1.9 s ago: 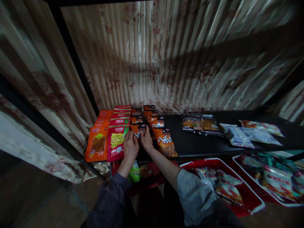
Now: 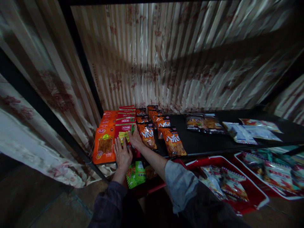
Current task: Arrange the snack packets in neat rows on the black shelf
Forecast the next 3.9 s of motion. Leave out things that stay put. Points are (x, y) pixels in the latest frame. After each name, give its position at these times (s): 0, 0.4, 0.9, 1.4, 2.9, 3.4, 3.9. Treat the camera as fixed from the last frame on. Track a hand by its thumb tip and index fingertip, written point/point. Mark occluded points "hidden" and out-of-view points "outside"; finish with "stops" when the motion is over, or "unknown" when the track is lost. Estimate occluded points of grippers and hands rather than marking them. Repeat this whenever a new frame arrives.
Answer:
left hand: (128, 147)/(124, 138) (128, 146)/(124, 138) (128, 146)/(124, 138) (128, 146)/(125, 138) (127, 157)/(122, 148) (109, 158)/(106, 150) (108, 158)/(106, 149)
right hand: (129, 131)/(135, 123) (129, 128)/(137, 122) (128, 126)/(136, 122) (130, 127)/(137, 121) (137, 169)/(135, 156) (117, 163)/(116, 153) (106, 150)/(109, 141)

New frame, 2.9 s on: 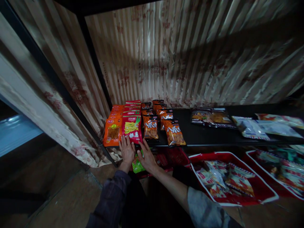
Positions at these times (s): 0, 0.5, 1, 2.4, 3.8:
left hand: (131, 143)/(127, 135) (117, 142)/(114, 136) (116, 143)/(114, 136) (114, 139)/(113, 132) (126, 118)/(123, 116)
right hand: (138, 151)/(137, 142) (122, 145)/(122, 138) (114, 135)/(117, 129) (113, 131)/(117, 125) (135, 137)/(135, 129)

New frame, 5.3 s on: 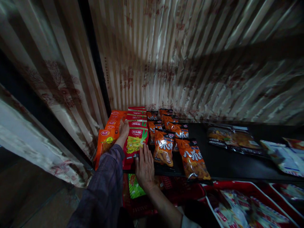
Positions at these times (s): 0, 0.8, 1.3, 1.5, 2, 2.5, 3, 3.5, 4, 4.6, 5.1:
flat orange snack packet: (105, 148) (105, 148) (105, 148) (105, 148) (105, 148) (105, 148) (105, 148) (105, 148) (110, 147) (111, 145) (111, 144)
right hand: (138, 158)/(140, 146) (143, 132)/(146, 129) (143, 128)/(145, 125) (142, 129)/(145, 125) (144, 151)/(146, 138) (172, 224)/(168, 201) outside/(193, 219) outside/(170, 207) (115, 151)/(118, 143) (112, 149)/(118, 143) (109, 150)/(116, 143)

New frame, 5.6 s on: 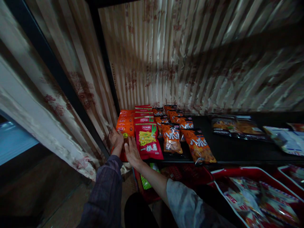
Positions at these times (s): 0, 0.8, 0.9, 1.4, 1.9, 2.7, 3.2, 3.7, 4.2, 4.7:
left hand: (118, 131)/(115, 128) (138, 147)/(138, 139) (148, 152)/(149, 145) (178, 161)/(176, 153) (177, 158)/(171, 149) (175, 154)/(167, 144) (173, 150)/(166, 142) (174, 154)/(167, 144) (173, 156)/(168, 144) (170, 144)/(162, 138)
right hand: (125, 143)/(128, 137) (153, 164)/(149, 153) (166, 172)/(160, 160) (203, 176)/(193, 162) (197, 158)/(188, 149) (179, 143)/(176, 138) (177, 142)/(172, 137) (179, 145)/(173, 139) (178, 145)/(173, 139) (178, 139)/(176, 132)

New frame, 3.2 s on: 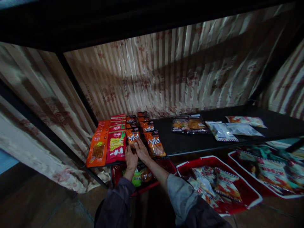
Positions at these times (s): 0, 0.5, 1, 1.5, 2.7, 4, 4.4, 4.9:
orange and black snack packet: (155, 144) (155, 144) (155, 144) (155, 144) (155, 144) (149, 141) stops
left hand: (134, 150)/(130, 144) (135, 153)/(131, 146) (134, 155)/(132, 146) (131, 146)/(127, 141) (132, 140)/(128, 139) (149, 149)/(143, 141) (149, 148)/(143, 140) (152, 146)/(144, 138)
right hand: (135, 143)/(135, 139) (136, 145)/(136, 141) (136, 145)/(136, 141) (136, 140)/(138, 135) (136, 136)/(139, 131) (153, 138)/(154, 134) (153, 138)/(154, 133) (156, 129)/(156, 127)

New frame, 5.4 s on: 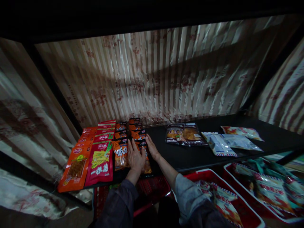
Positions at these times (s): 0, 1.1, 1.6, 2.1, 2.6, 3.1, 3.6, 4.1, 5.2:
left hand: (142, 148)/(133, 140) (138, 148)/(134, 140) (138, 147)/(134, 140) (138, 148)/(134, 140) (143, 165)/(140, 152) (142, 207)/(142, 183) (138, 200)/(137, 179) (140, 192)/(138, 175) (141, 189)/(141, 173)
right hand: (146, 137)/(146, 134) (147, 126)/(138, 126) (143, 124)/(136, 127) (145, 123)/(139, 124) (165, 151)/(158, 144) (153, 186)/(149, 174) (147, 178)/(145, 168) (145, 171)/(148, 158) (146, 166)/(148, 154)

